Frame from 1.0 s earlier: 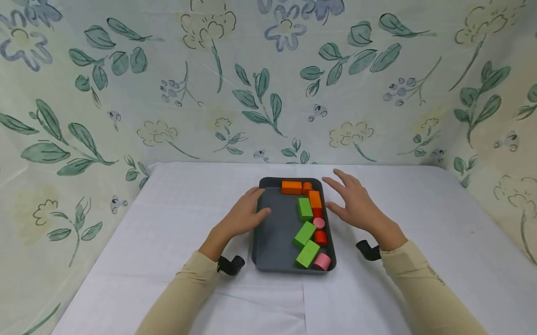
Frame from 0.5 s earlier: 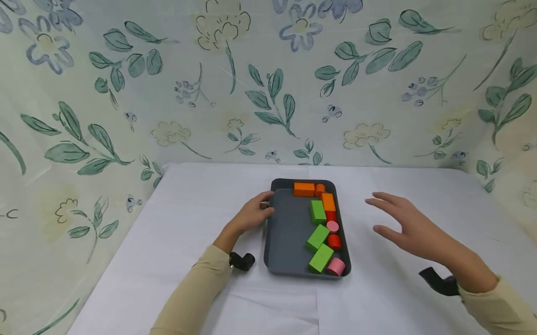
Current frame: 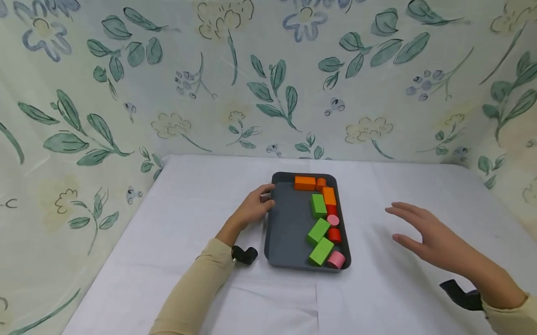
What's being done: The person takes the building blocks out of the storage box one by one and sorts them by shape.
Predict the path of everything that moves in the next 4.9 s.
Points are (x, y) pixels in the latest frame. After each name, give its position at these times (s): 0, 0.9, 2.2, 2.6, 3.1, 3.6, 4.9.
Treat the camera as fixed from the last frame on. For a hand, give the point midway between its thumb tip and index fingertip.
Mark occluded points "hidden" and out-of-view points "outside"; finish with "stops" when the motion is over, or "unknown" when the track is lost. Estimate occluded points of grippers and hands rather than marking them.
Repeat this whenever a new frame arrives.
green rectangular block: (318, 206) (318, 206) (319, 205) (319, 203) (328, 191) (366, 185) (348, 195)
right hand: (395, 227) (342, 201) (321, 205) (321, 202) (331, 191) (370, 185) (350, 196)

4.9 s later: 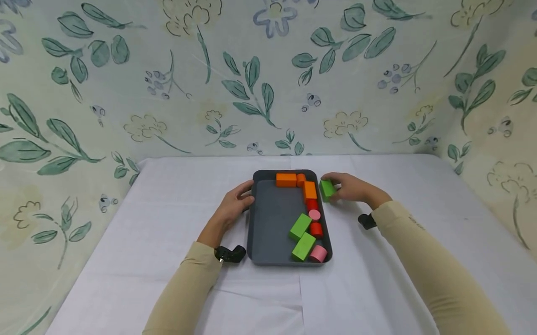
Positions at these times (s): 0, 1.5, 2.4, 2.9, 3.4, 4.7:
orange rectangular block: (286, 180) (284, 181) (287, 186) (286, 188) (286, 181) (346, 192)
right hand: (330, 190) (291, 182) (289, 187) (290, 188) (287, 182) (349, 193)

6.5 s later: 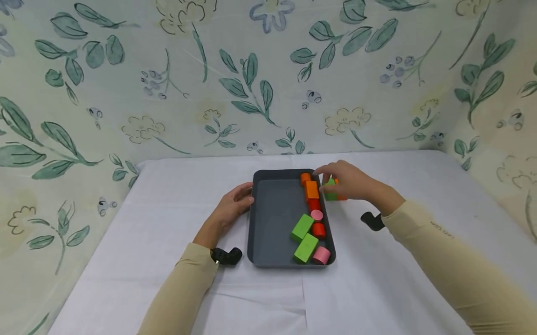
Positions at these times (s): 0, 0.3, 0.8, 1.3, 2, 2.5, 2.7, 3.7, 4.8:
green rectangular block: (302, 227) (302, 227) (300, 229) (289, 237) (289, 235) (293, 233) (296, 223) (379, 196) (361, 185)
right hand: (323, 184) (308, 212) (304, 230) (287, 236) (288, 238) (292, 235) (298, 222) (384, 196) (364, 183)

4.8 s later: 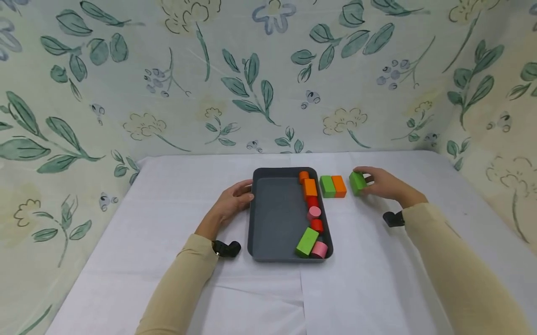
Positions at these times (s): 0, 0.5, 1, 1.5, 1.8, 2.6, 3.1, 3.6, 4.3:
green rectangular block: (307, 242) (307, 242) (307, 242) (307, 242) (307, 242) (307, 242) (308, 241) (302, 238) (296, 230)
right hand: (361, 182) (354, 182) (351, 184) (350, 183) (351, 171) (330, 217) (312, 238) (302, 240) (296, 237)

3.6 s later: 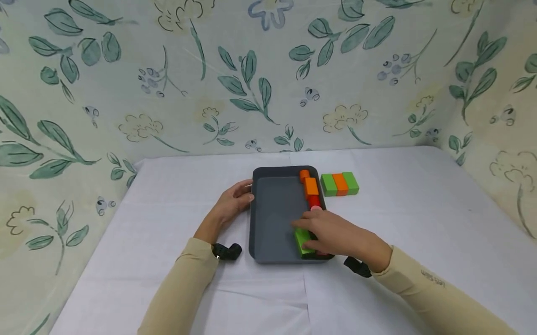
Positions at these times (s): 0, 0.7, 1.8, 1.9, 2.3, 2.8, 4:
green rectangular block: (304, 240) (296, 233) (320, 213) (329, 209) (362, 192) (390, 185) (375, 183)
right hand: (303, 241) (297, 238) (323, 214) (331, 210) (365, 194) (392, 186) (379, 183)

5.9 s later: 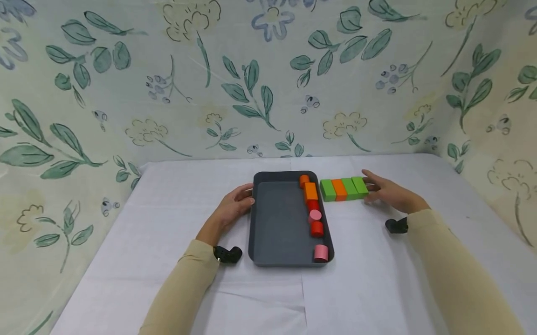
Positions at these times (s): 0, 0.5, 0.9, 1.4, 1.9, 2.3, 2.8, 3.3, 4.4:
pink cylinder block: (321, 253) (321, 253) (321, 253) (321, 253) (318, 256) (314, 248) (317, 236) (319, 230) (349, 210)
right hand: (368, 185) (379, 165) (342, 205) (322, 247) (325, 262) (318, 250) (319, 241) (322, 234) (351, 212)

